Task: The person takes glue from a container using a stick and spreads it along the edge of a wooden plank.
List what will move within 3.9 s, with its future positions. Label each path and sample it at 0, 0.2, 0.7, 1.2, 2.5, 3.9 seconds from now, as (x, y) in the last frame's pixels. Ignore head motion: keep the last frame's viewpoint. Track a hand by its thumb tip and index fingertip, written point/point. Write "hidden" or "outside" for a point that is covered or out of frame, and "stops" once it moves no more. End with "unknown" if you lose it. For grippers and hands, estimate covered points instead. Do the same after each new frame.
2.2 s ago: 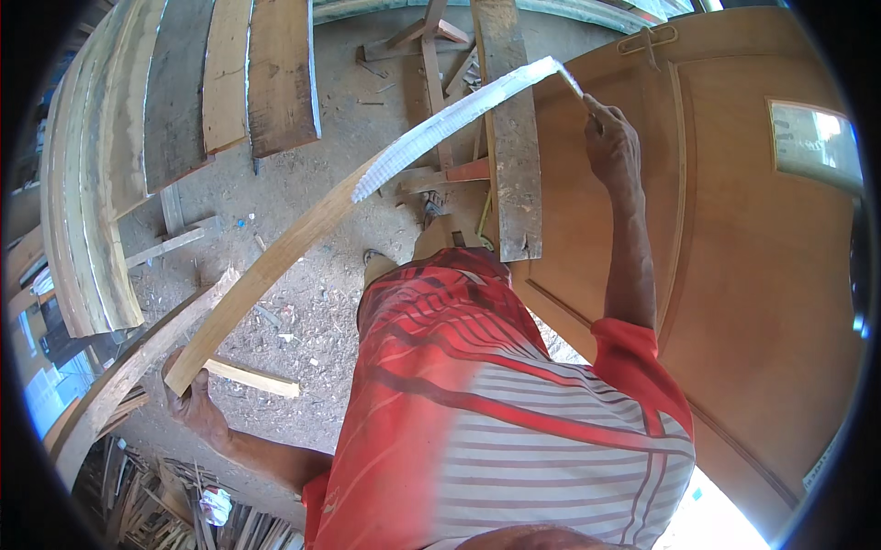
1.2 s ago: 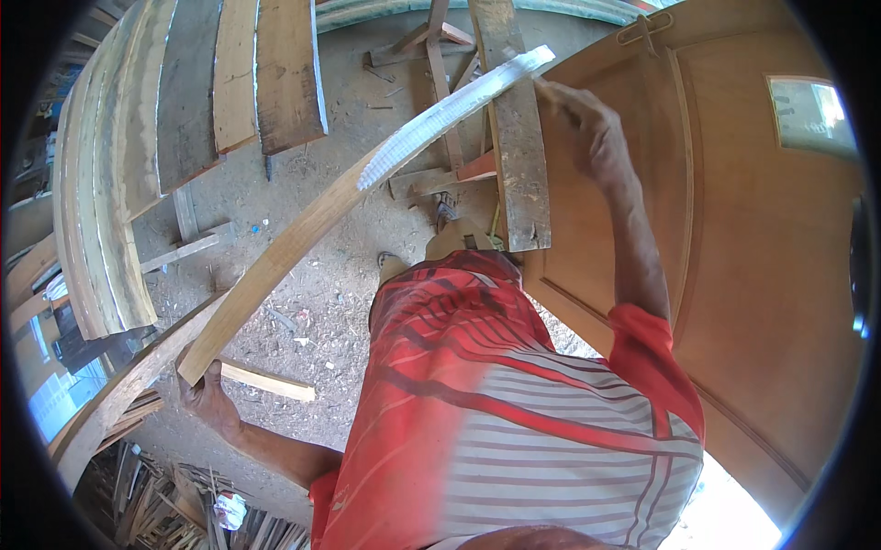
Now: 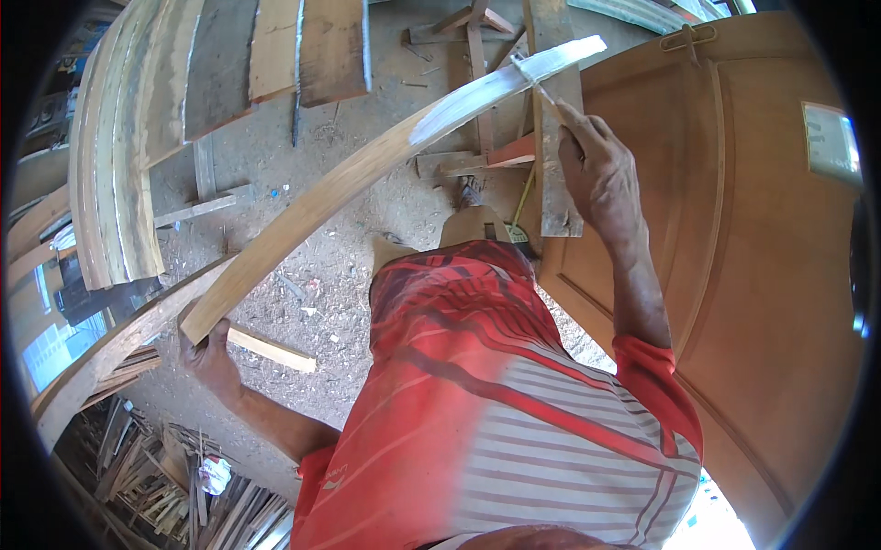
long light wooden plank: (385, 153) (368, 169) (353, 191) (372, 187) (369, 150) (337, 188)
thin wooden glue stick: (541, 91) (457, 142) (544, 107) (628, 105) (594, 67) (424, 112)
left hand: (222, 319)/(202, 304) (235, 308)/(215, 298) (253, 291)/(229, 281) (236, 299)/(218, 288) (224, 303)/(205, 286) (233, 304)/(213, 294)
right hand: (567, 135)/(560, 103) (489, 189)/(480, 153) (564, 157)/(556, 126) (645, 118)/(648, 116) (581, 83)/(581, 78) (453, 168)/(445, 131)

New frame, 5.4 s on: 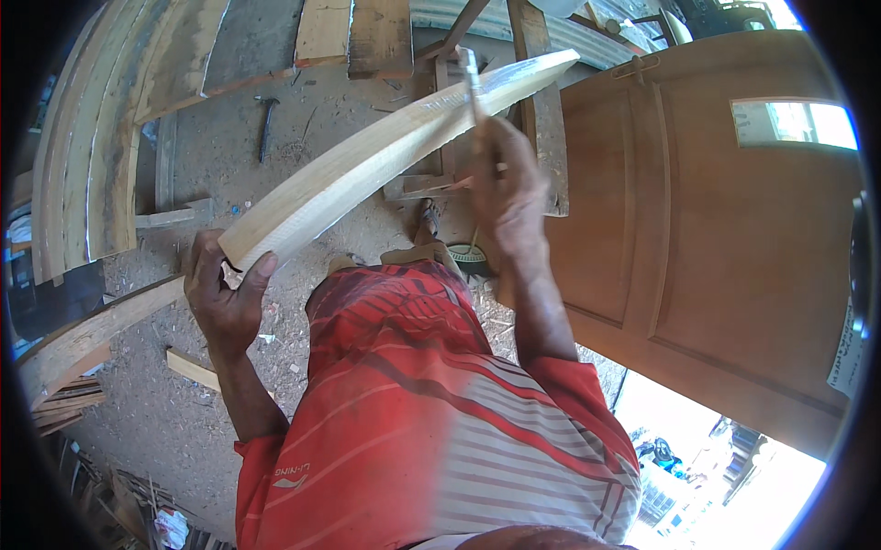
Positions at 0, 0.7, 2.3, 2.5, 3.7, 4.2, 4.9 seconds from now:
long light wooden plank: (410, 133) (398, 139) (432, 175) (430, 175) (416, 140) (422, 154) (413, 188)
thin wooden glue stick: (476, 103) (536, 89) hidden hidden outside (529, 144) (489, 183)
left hand: (266, 253)/(239, 242) (276, 254)/(247, 236) (251, 322)/(220, 296) (249, 323)/(212, 297) (262, 280)/(225, 264) (295, 265)/(263, 247) (315, 276)/(284, 261)
right hand: (482, 146)/(484, 123) (560, 129)/(550, 95) outside outside (647, 2)/(637, 9) (548, 186)/(533, 168) (527, 236)/(504, 199)

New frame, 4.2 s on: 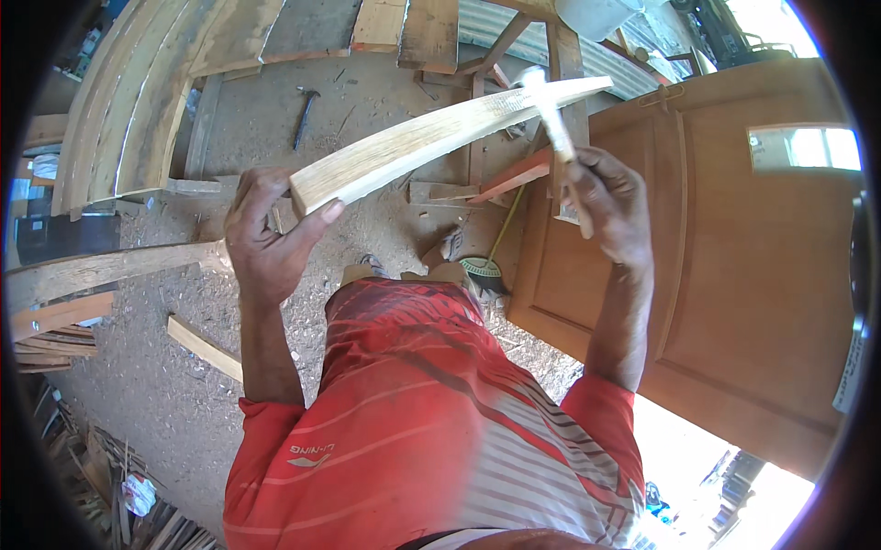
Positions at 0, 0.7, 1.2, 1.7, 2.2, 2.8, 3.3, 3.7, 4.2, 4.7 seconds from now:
long light wooden plank: (461, 124) (452, 143) (458, 143) (454, 136) (458, 136) (454, 134) stops
thin wooden glue stick: (556, 131) (518, 155) (536, 159) (537, 141) (552, 128) (549, 122) (545, 121) (559, 127) (479, 161) (573, 137)
left hand: (327, 208)/(302, 182) (346, 217)/(321, 195) (344, 216)/(321, 195) (335, 213)/(311, 192) (333, 211)/(309, 188) (333, 215)/(304, 188) (331, 211)/(302, 186) (328, 209)/(302, 180) (334, 210)/(303, 185) (294, 212)/(307, 174)
right hand: (571, 168)/(559, 155) (549, 210)/(531, 169) (556, 213)/(547, 164) (557, 213)/(548, 153) (569, 201)/(568, 149) (571, 183)/(565, 138) (574, 169)/(568, 142) (583, 164)/(577, 136) (528, 214)/(521, 170) (601, 167)/(592, 159)

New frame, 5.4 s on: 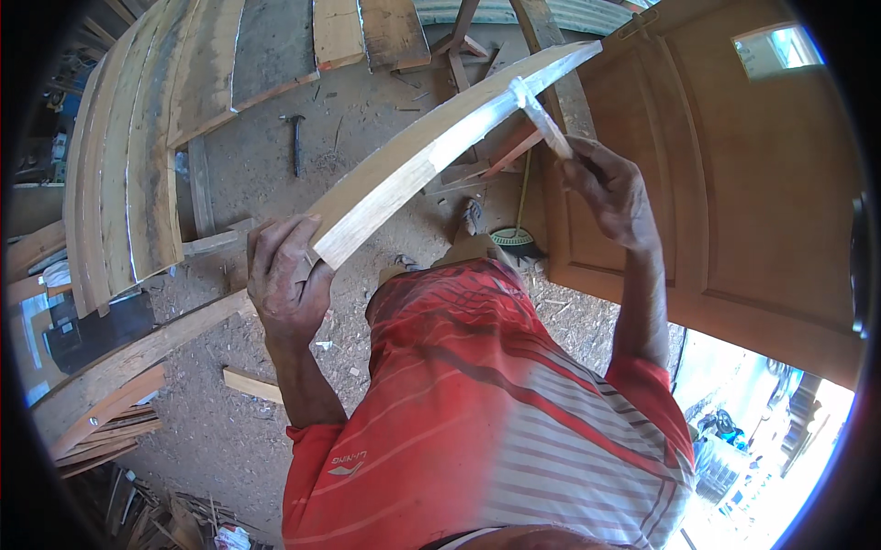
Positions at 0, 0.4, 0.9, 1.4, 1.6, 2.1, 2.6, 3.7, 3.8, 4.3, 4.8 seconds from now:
thin wooden glue stick: (542, 121) (547, 89) (539, 103) (495, 148) (539, 90) (562, 66) (523, 99) (470, 164) (480, 139) (563, 64) (550, 64)
left hand: (324, 257)/(318, 220) (335, 255)/(308, 232) (337, 255)/(308, 232) (335, 253)/(306, 231) (334, 252)/(305, 230) (332, 253)/(305, 233) (336, 253)/(308, 231) (332, 248)/(302, 223) (327, 248)/(299, 225) (305, 250)/(277, 235) (300, 251)/(270, 235)
right hand: (569, 166)/(560, 144) (566, 131)/(561, 103) (566, 139)/(553, 111) (544, 163)/(521, 132) (565, 130)/(551, 99) (584, 98)/(574, 76) (552, 140)/(541, 109) (516, 178)/(498, 139) (521, 170)/(501, 130) (584, 97)/(574, 72) (575, 99)/(565, 73)

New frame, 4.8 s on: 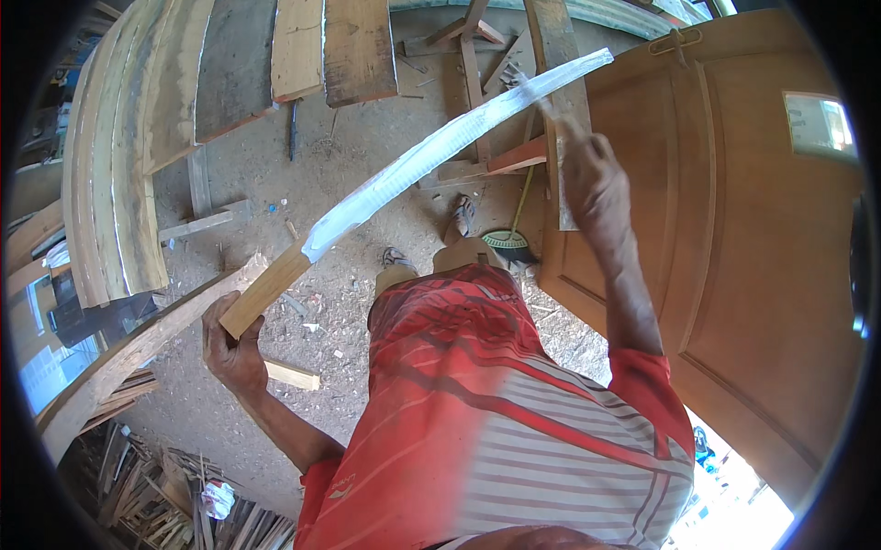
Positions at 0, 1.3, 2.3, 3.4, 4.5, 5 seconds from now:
long light wooden plank: (405, 169) (382, 238) (347, 295) (342, 279) (354, 295) (370, 257)
thin wooden glue stick: (545, 106) (393, 265) (429, 281) (434, 256) (380, 304) (483, 200)
left hand: (258, 314)/(232, 297) (274, 331)/(245, 321) (304, 341)/(262, 339) (298, 333)/(257, 329) (308, 343)/(270, 340) (302, 336)/(265, 326)
right hand: (569, 154)/(561, 121) (439, 305)/(427, 273) (476, 336)/(443, 313) (474, 314)/(459, 279) (431, 353)/(397, 326) (519, 249)/(503, 213)

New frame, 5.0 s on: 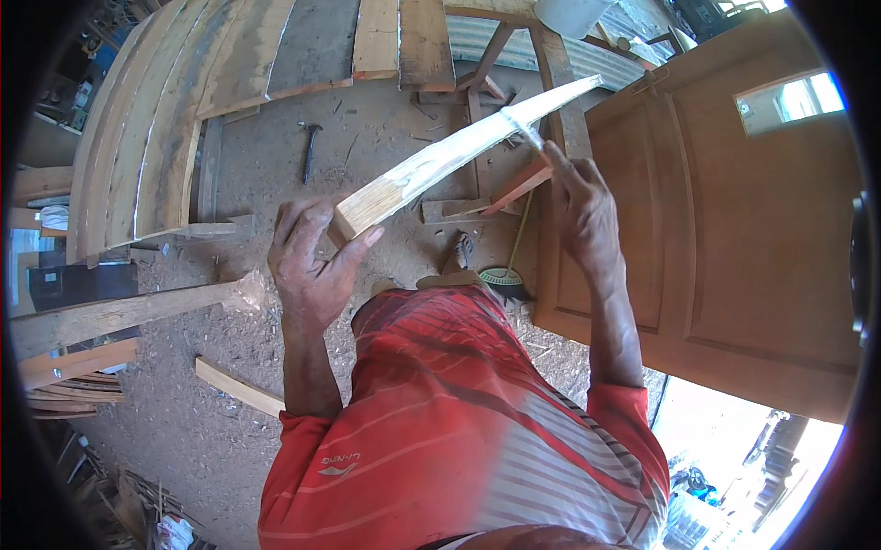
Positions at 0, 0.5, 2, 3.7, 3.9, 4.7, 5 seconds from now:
long light wooden plank: (468, 143) (470, 142) (454, 145) (460, 148) (449, 156) (435, 148) (435, 152)
thin wooden glue stick: (534, 139) (526, 130) (401, 226) (432, 213) (422, 237) (409, 214) (532, 140)
right hand: (559, 179)/(549, 147) (551, 174)/(538, 140) (456, 256)/(433, 205) (473, 256)/(458, 202) (475, 293)/(443, 246) (456, 262)/(435, 217) (541, 171)/(542, 149)

